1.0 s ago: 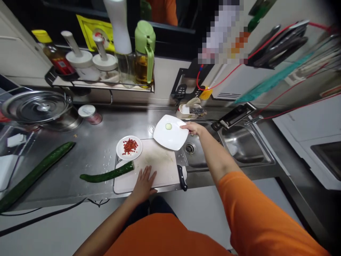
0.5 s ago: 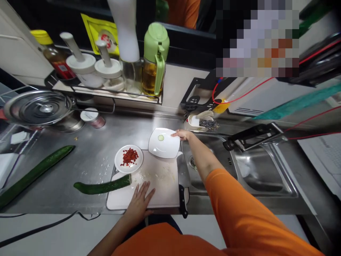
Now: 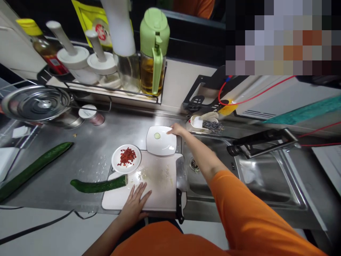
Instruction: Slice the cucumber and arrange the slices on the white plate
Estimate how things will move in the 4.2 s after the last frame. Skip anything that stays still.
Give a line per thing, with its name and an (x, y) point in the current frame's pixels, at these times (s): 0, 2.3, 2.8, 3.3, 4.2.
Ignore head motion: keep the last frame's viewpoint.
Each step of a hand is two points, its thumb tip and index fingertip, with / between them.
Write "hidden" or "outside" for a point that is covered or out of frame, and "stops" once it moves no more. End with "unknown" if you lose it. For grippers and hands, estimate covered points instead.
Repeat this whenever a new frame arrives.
kitchen knife with black handle: (180, 188) (180, 188) (180, 188) (180, 188) (137, 202)

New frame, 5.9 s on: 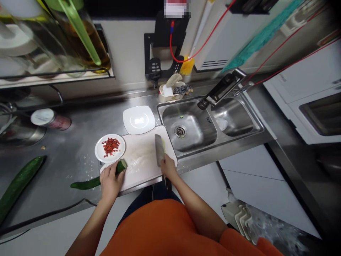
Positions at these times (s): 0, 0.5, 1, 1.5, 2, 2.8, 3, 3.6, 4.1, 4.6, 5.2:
cucumber with a cut end: (99, 181) (103, 178) (106, 176) (124, 171) (126, 170) (125, 170) (125, 170) (125, 170) (131, 169) (126, 162) (130, 163)
kitchen knife with black handle: (161, 156) (172, 155) (194, 145) (161, 145) (161, 148) (161, 148) (161, 148) (161, 148) (162, 145) (161, 142) (157, 147)
left hand: (123, 169)/(118, 160) (126, 167)/(122, 158) (129, 166)/(124, 157) (145, 163)/(139, 152) (133, 171)/(129, 163) (132, 170)/(130, 164) (132, 170)/(130, 164) (139, 168)/(138, 158) (143, 162)/(143, 155) (141, 158)/(137, 146) (148, 154)/(148, 148)
right hand: (164, 160)/(160, 159) (182, 161)/(179, 164) (195, 145)/(192, 145) (167, 156)/(164, 145) (152, 159)/(149, 154) (150, 154)/(150, 156) (182, 136)/(180, 139) (183, 140)/(184, 139) (166, 158)/(163, 150) (169, 159)/(163, 149) (165, 161)/(160, 155)

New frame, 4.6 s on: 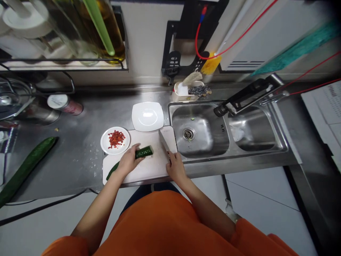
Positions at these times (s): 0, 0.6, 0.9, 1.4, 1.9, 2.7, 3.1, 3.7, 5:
kitchen knife with black handle: (166, 147) (161, 151) (160, 147) (160, 152) (161, 151) (160, 153) (160, 151) (160, 148) (156, 145)
left hand: (143, 157)/(141, 144) (151, 154)/(152, 148) (150, 153)/(152, 148) (151, 153)/(152, 149) stops
right hand: (171, 163)/(168, 151) (167, 165)/(163, 157) (167, 162)/(162, 158) (172, 174)/(165, 166) (171, 174)/(164, 168) (171, 178)/(164, 173) (170, 176)/(164, 173) (168, 174)/(162, 170) (161, 163)/(157, 160)

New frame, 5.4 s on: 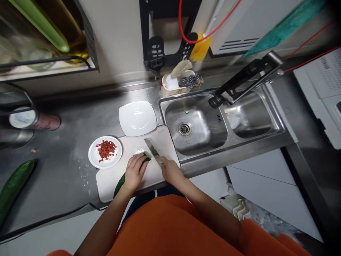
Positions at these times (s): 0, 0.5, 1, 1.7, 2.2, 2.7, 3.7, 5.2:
kitchen knife with black handle: (155, 154) (154, 163) (155, 165) (154, 162) (152, 160) (151, 159) (155, 164) (152, 160)
right hand: (164, 166)/(160, 162) (169, 182)/(162, 176) (169, 184)/(162, 178) (168, 182)/(162, 177) (164, 174)/(159, 172) (162, 171)/(157, 168) (169, 181)/(163, 177) (164, 176)/(158, 172)

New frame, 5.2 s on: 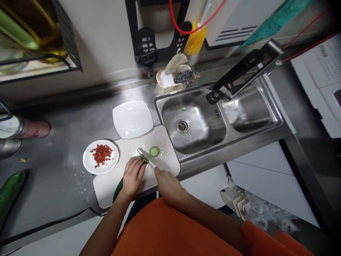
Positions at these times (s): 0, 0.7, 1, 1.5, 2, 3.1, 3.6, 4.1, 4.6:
kitchen knife with black handle: (150, 162) (149, 158) (154, 156) (153, 167) (153, 167) (149, 161) (150, 159) (153, 167) (153, 167)
right hand: (163, 177)/(157, 174) (160, 171)/(155, 167) (165, 168)/(161, 164) (168, 185)/(162, 182) (168, 185)/(162, 183) (161, 174)/(156, 172) (162, 173)/(157, 169) (169, 186)/(162, 182) (168, 186)/(162, 182)

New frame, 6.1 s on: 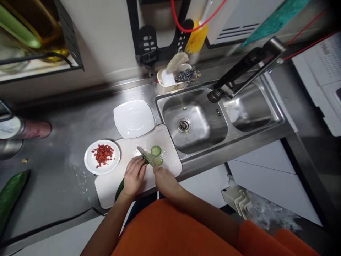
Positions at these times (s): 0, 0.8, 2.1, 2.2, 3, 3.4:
kitchen knife with black handle: (149, 159) (159, 155) (156, 168) (155, 168) (154, 168) (152, 166)
right hand: (160, 172)/(154, 169) (170, 166)/(168, 167) (172, 187)/(165, 183) (171, 188)/(165, 184) (169, 187)/(163, 185) (167, 185)/(162, 184)

